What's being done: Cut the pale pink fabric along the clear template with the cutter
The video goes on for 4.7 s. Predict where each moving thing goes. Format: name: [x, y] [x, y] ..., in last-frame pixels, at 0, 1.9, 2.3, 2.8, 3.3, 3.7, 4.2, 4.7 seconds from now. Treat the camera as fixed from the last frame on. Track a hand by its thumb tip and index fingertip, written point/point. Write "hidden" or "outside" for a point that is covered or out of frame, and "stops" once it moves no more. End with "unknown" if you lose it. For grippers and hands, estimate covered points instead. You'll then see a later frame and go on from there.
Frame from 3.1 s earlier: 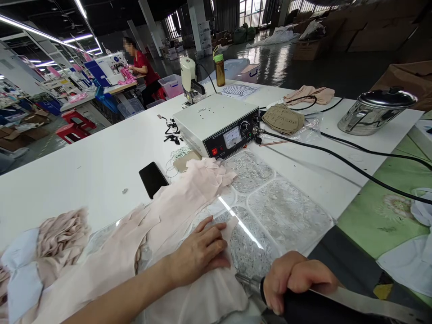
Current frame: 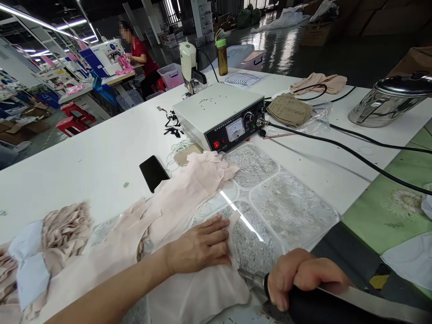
black handheld cutter with metal tip: hidden [321, 279] [302, 248] [299, 240] [306, 235] [308, 233] [327, 238] [315, 230]
left hand: [231, 265]/[223, 252] [224, 258]/[225, 259] [225, 258]/[226, 260] stops

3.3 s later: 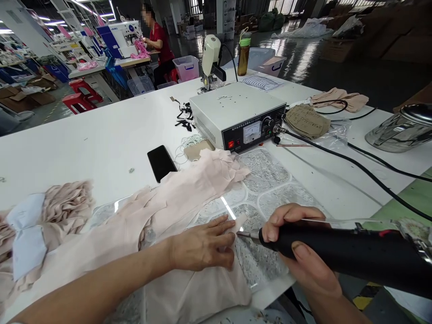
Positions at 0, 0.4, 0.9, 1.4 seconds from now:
black handheld cutter with metal tip: [337, 250] [340, 249] [360, 256] [348, 247]

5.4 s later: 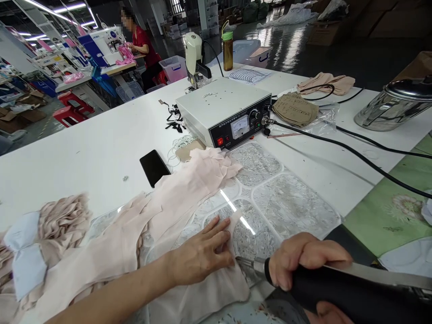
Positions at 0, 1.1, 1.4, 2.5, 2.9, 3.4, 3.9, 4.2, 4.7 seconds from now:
black handheld cutter with metal tip: [337, 290] [329, 266] [329, 266] [329, 255] [330, 255] [327, 259] [324, 257] [321, 251] [322, 244]
right hand: [319, 286]/[308, 267] [291, 255]/[287, 246] [298, 256]/[293, 245] [292, 242]/[286, 236] [295, 245]/[287, 234] [289, 249]/[283, 238] [284, 249]/[284, 245] [281, 242]/[279, 237] [283, 235]/[283, 228]

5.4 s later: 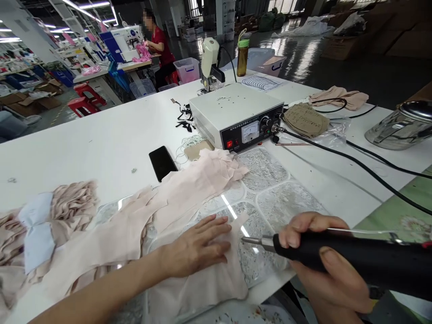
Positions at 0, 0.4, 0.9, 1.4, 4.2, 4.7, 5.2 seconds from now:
black handheld cutter with metal tip: [344, 257] [363, 279] [363, 282] [362, 275] hidden hidden [330, 254]
pale pink fabric piece: [199, 274] [204, 281] [206, 281] [201, 282] hidden hidden hidden
pale pink fabric piece: hidden hidden hidden hidden [203, 214] [192, 255] [187, 244]
left hand: [225, 258]/[227, 249] [217, 252]/[213, 249] [208, 257]/[206, 256] [203, 252]/[202, 260] [203, 246]/[204, 244] [182, 287]/[182, 292] [187, 238]/[191, 238]
right hand: [321, 243]/[317, 234] [357, 265]/[356, 253] [328, 262]/[325, 250] [342, 261]/[339, 244] unknown

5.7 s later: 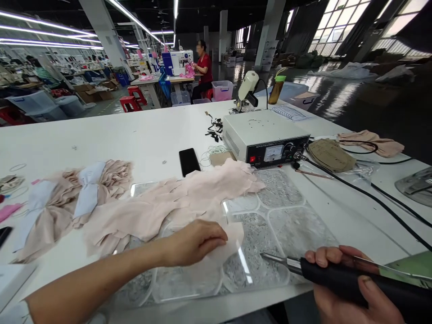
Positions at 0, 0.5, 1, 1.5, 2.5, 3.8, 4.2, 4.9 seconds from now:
black handheld cutter with metal tip: [358, 284] [400, 308] outside outside outside outside [431, 305] [410, 296]
pale pink fabric piece: [203, 248] [221, 224] [233, 237] [224, 234] [217, 230] [217, 229] [217, 229] [214, 231]
left hand: [223, 239]/[224, 249] [266, 211]/[266, 221] [241, 249]/[238, 251] [276, 266]/[282, 266] [271, 268]/[276, 265] stops
right hand: [365, 275]/[347, 256] [411, 297]/[387, 272] outside/[413, 282] outside outside/[428, 287] outside/[420, 276] outside/[416, 274] [429, 298]/[402, 269]

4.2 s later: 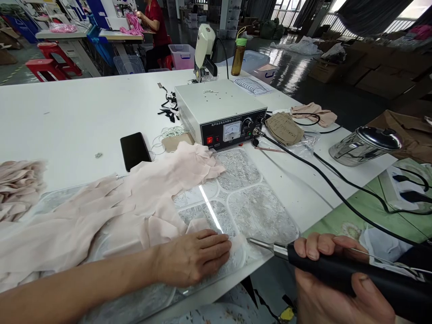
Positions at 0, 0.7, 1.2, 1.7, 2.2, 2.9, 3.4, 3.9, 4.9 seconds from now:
black handheld cutter with metal tip: [350, 274] [335, 267] [333, 267] [332, 266] [328, 264] [342, 267] [340, 267] [340, 268] [330, 260]
right hand: [361, 271]/[340, 245] [349, 268]/[330, 242] [348, 267]/[329, 241] [346, 268]/[328, 241] [338, 267]/[323, 242] [354, 269]/[334, 240] [352, 269]/[333, 241] [349, 266]/[332, 242] [328, 256]/[325, 243]

